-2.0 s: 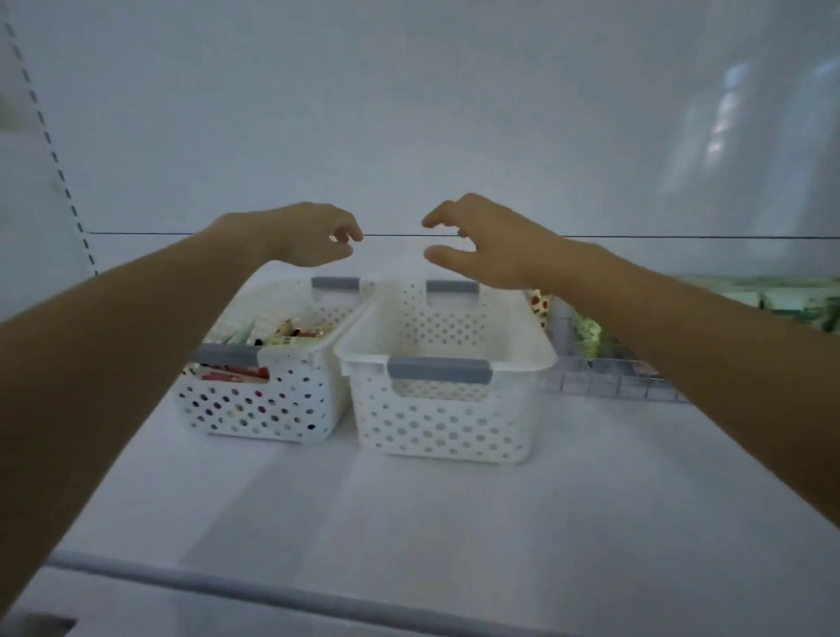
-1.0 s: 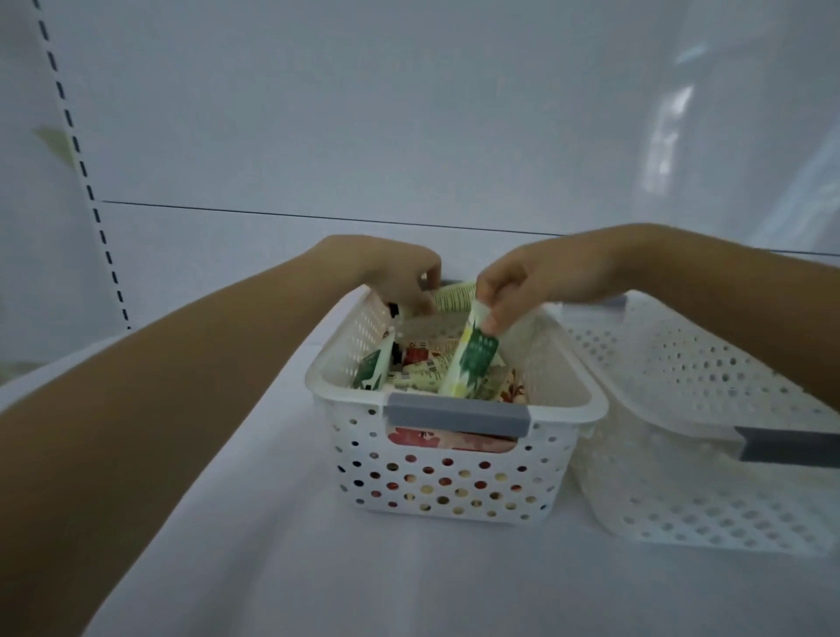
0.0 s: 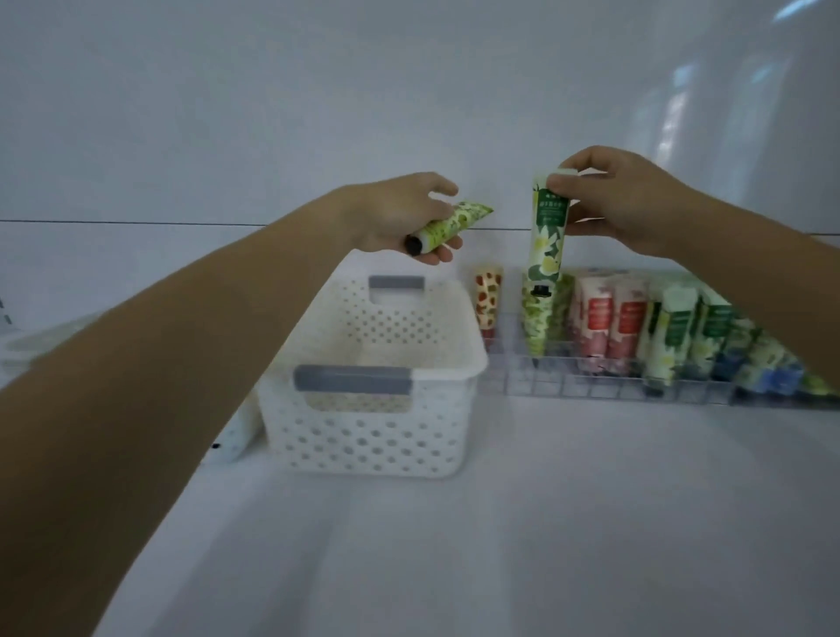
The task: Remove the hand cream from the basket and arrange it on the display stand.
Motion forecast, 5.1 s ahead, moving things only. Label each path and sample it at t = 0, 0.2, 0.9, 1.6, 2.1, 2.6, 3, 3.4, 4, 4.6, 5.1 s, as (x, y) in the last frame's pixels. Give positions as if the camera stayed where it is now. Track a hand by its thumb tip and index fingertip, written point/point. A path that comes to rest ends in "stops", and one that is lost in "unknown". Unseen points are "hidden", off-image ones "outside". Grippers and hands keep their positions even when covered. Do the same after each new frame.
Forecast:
dark green and white floral tube: (547, 236) (626, 263) (718, 317) (709, 330) (703, 339) stops
light green leafy tube: (448, 229) (515, 244) (541, 295) (542, 304) (568, 293) (563, 315) stops
light green leafy tube: hidden hidden hidden hidden hidden hidden hidden hidden (231, 338) (255, 297) (225, 213)
light green leafy tube: hidden hidden hidden hidden hidden hidden hidden hidden (211, 359) (211, 359) (248, 248)
left hand: (450, 204)/(459, 196) (519, 221)/(527, 223) (530, 280)/(521, 252) (541, 303)/(540, 272) (563, 264)/(576, 255) (552, 260)/(562, 246) (474, 232)/(477, 224) (269, 214)/(278, 200) (251, 336)/(257, 327) (270, 317)/(271, 324) (267, 242)/(235, 216)
right hand: (544, 181)/(554, 182) (619, 208)/(633, 209) (722, 266)/(722, 256) (662, 327)/(642, 304) (599, 413)/(572, 398) (601, 414)/(569, 389) (573, 320)/(548, 290) (339, 249)/(326, 229) (241, 337)/(241, 321) (237, 357)/(226, 357) (253, 208)/(251, 226)

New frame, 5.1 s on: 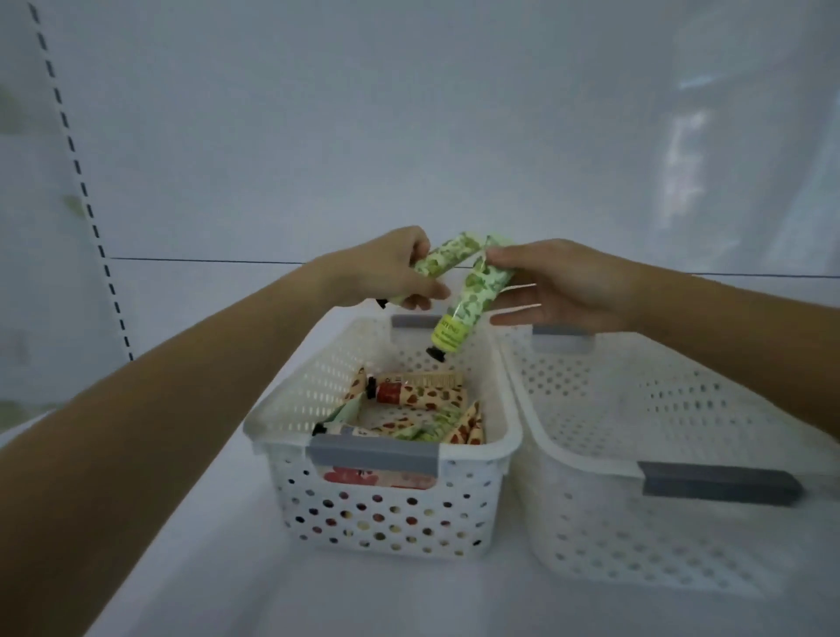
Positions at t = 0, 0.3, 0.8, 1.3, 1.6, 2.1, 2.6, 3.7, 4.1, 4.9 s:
light green leafy tube: (437, 263) (588, 227) (752, 318) (702, 331) (746, 312) (819, 361) (794, 387) stops
light green leafy tube: (470, 302) (680, 258) (804, 356) (758, 386) stops
cream strawberry-print tube: (417, 393) (417, 393) (417, 393) (417, 393) (417, 393) (417, 393) (417, 393) (417, 393) (415, 393) (422, 299)
left hand: (450, 289)/(422, 262) (562, 223)/(567, 221) (749, 323)/(735, 255) (698, 328)/(689, 276) (741, 280)/(729, 251) outside/(832, 294) (822, 308)/(808, 291) (389, 356)/(402, 343) (409, 397)/(407, 387) (423, 315)/(417, 314)
right hand: (482, 259)/(468, 277) (664, 198)/(660, 215) (793, 310)/(808, 300) (805, 361)/(779, 306) outside/(799, 436) outside/(799, 433) outside/(799, 427) (447, 370)/(442, 362) (445, 393)/(428, 390) (430, 425)/(423, 412)

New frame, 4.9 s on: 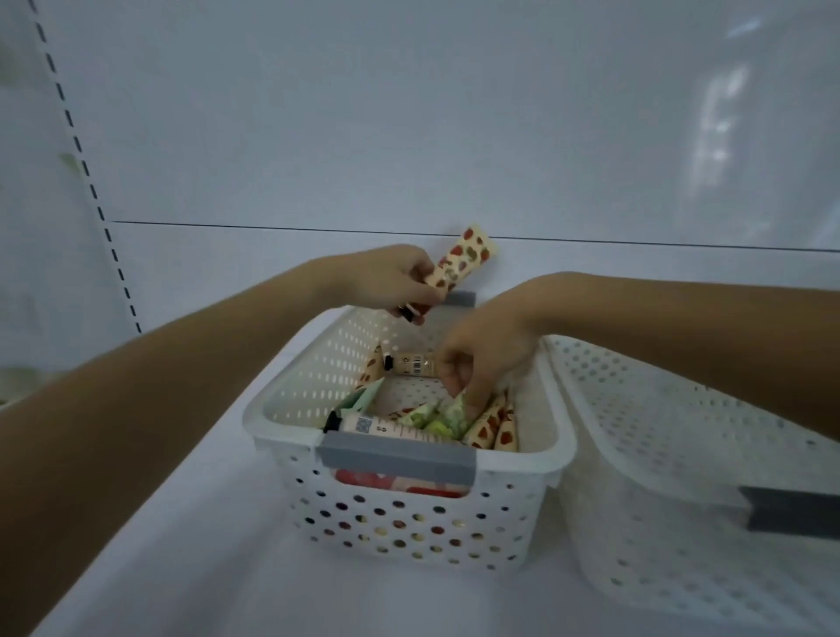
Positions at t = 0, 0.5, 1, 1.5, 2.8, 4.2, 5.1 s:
cream strawberry-print tube: (449, 272) (649, 220) outside outside (810, 319) hidden hidden
light green leafy tube: (453, 415) (739, 225) outside outside stops
cream strawberry-print tube: (415, 364) (415, 364) (415, 364) (415, 364) (415, 364) (415, 364) (442, 371)
left hand: (448, 290)/(440, 289) (622, 219)/(633, 173) outside/(825, 260) (833, 298)/(818, 279) (757, 303)/(773, 278) (445, 266)/(448, 242) (430, 371)/(440, 363)
right hand: (453, 412)/(445, 396) (744, 201)/(741, 172) outside outside outside (546, 288)/(519, 249) (467, 370)/(457, 359)

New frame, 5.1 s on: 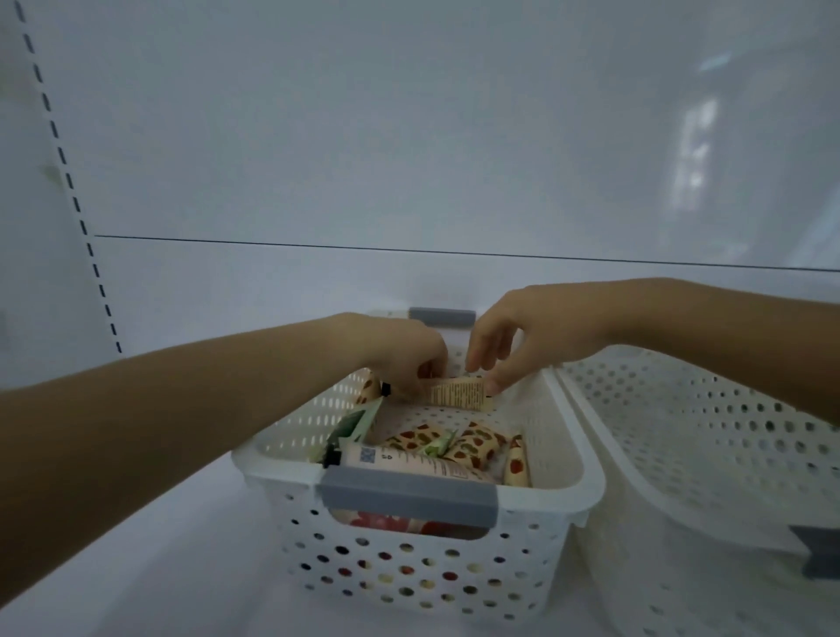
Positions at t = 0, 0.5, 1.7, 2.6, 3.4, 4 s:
cream strawberry-print tube: (441, 393) (440, 330) outside outside outside outside
light green leafy tube: (440, 444) (437, 445) outside outside stops
left hand: (428, 393)/(438, 384) (437, 346)/(434, 322) (769, 229)/(736, 198) (809, 340)/(779, 250) (778, 307)/(770, 291) (766, 338)/(742, 304)
right hand: (470, 392)/(459, 381) (443, 449)/(409, 441) outside outside outside outside

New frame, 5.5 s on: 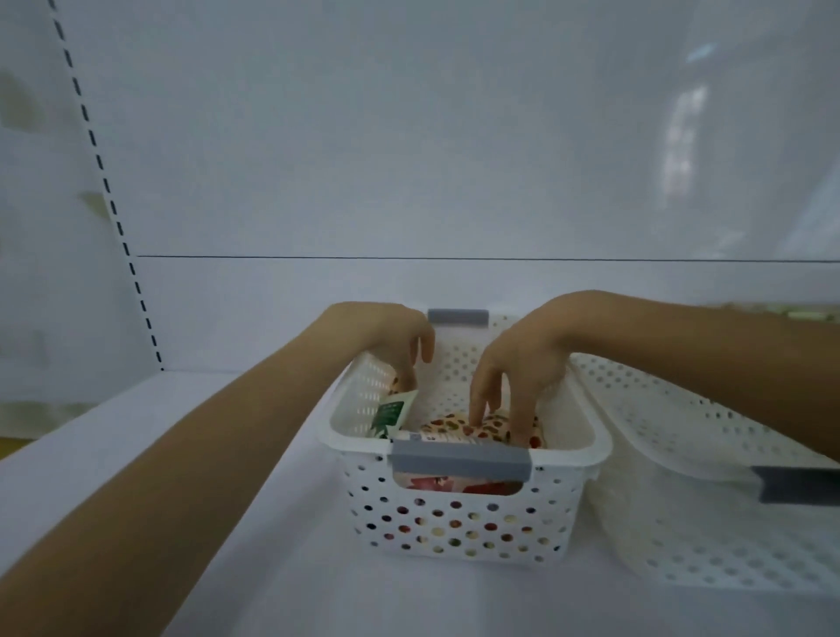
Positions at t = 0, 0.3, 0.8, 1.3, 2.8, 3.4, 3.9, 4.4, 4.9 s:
cream strawberry-print tube: (398, 385) (400, 386) (418, 355) (589, 270) (818, 358) (797, 379) stops
cream strawberry-print tube: (493, 428) (489, 420) (486, 387) (677, 264) outside outside stops
left hand: (416, 390)/(428, 358) (425, 398)/(435, 362) (432, 350)/(444, 313) (596, 223)/(568, 206) (781, 292)/(772, 288) (772, 343)/(763, 328) (719, 269)/(704, 247) (458, 316)/(453, 282) (452, 416)/(450, 394)
right hand: (501, 447)/(465, 430) (482, 433)/(471, 416) (493, 379)/(487, 366) (637, 242)/(625, 235) (801, 303)/(770, 284) outside/(830, 465) outside/(833, 364) (552, 331)/(513, 306) (486, 390)/(475, 382)

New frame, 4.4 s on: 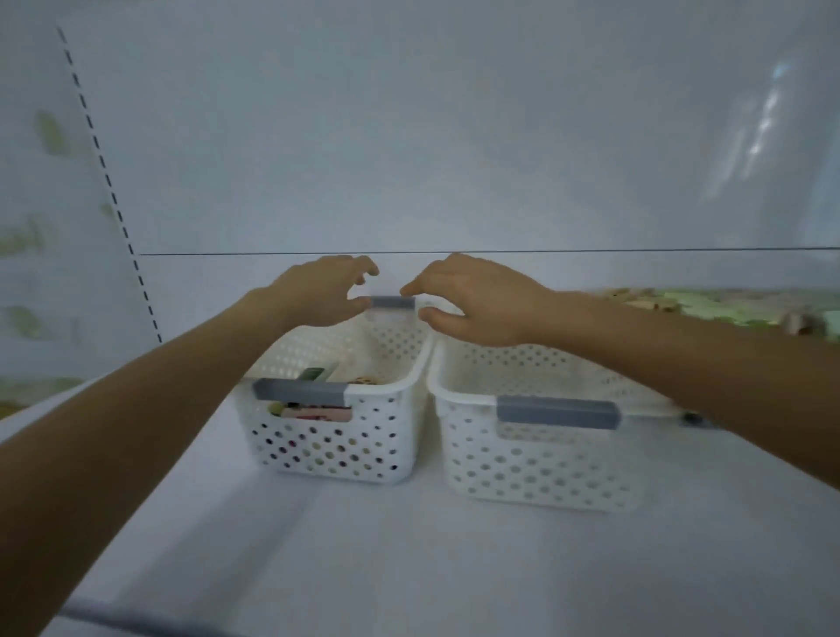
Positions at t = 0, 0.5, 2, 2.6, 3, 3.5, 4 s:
cream strawberry-print tube: hidden (347, 385) (497, 230) (721, 313) (687, 316) (696, 326) (688, 355)
pink tube with red label: (360, 398) (360, 398) (580, 248) (801, 325) (777, 367) (793, 361) (793, 361)
left hand: (372, 299)/(375, 271) (370, 383)/(379, 368) (515, 167)/(496, 173) (696, 268)/(684, 244) (658, 276)/(658, 256) (667, 271)/(673, 266) (660, 309)/(660, 305)
right hand: (420, 306)/(401, 288) (378, 356)/(378, 352) (576, 201)/(572, 220) (823, 281)/(814, 265) (800, 333)/(774, 308) (721, 441)/(685, 414) (708, 442)/(673, 424)

